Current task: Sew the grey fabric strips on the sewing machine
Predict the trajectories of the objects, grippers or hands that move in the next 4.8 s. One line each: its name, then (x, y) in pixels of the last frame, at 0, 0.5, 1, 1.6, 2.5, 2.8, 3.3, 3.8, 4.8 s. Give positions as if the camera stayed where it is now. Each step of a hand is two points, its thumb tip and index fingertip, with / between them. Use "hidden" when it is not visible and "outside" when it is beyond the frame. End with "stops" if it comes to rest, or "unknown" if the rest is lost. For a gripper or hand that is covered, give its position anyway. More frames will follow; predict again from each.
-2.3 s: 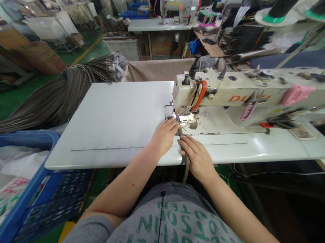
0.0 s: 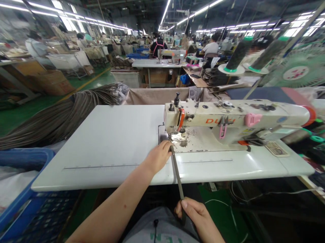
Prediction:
right hand: (182, 198)/(178, 215) (180, 199)/(178, 217) (180, 196)/(177, 212) (179, 198)/(176, 207) unknown

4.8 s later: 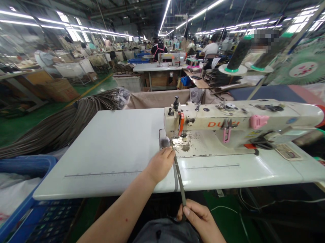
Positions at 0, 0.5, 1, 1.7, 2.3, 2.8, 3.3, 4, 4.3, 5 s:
right hand: (183, 204)/(180, 220) (182, 205)/(180, 221) (182, 208)/(181, 224) (181, 201)/(177, 208) (181, 202)/(179, 218) (181, 201)/(179, 217) (180, 210)/(180, 220) (181, 211)/(179, 223) (182, 208)/(180, 223) (182, 207)/(180, 223)

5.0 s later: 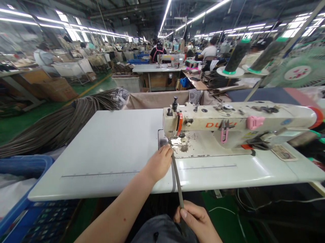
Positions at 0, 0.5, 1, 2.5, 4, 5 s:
right hand: (180, 207)/(178, 223) (177, 205)/(174, 202) (179, 208)/(177, 220) (178, 210)/(176, 214) (179, 204)/(177, 220) (179, 203)/(175, 208)

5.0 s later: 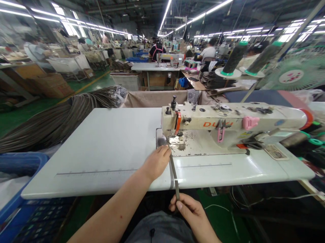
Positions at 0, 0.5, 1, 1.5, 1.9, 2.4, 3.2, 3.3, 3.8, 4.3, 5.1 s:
right hand: (176, 200)/(172, 204) (177, 200)/(173, 214) (177, 201)/(174, 217) (175, 208)/(174, 216) (175, 202)/(172, 214) (176, 202)/(173, 217) (176, 200)/(174, 216) (177, 201)/(174, 215) (173, 200)/(170, 200) (178, 200)/(175, 215) (177, 201)/(174, 218)

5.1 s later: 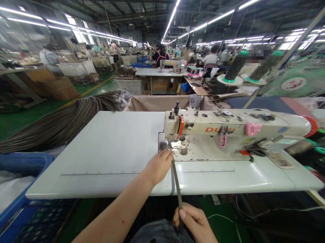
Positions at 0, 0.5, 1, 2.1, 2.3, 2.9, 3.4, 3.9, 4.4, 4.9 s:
right hand: (178, 207)/(175, 225) (178, 213)/(176, 226) (178, 205)/(174, 211) (178, 207)/(175, 224) (179, 206)/(176, 224) (176, 207)/(172, 205) (179, 204)/(175, 215) (180, 206)/(177, 224) (179, 207)/(175, 225) (177, 209)/(174, 210)

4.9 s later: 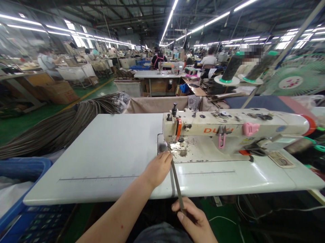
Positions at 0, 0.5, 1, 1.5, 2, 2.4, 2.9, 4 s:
right hand: (177, 212)/(174, 213) (180, 208)/(175, 222) (178, 209)/(174, 225) (179, 209)/(176, 227) (176, 216)/(176, 222) (178, 209)/(174, 223) stops

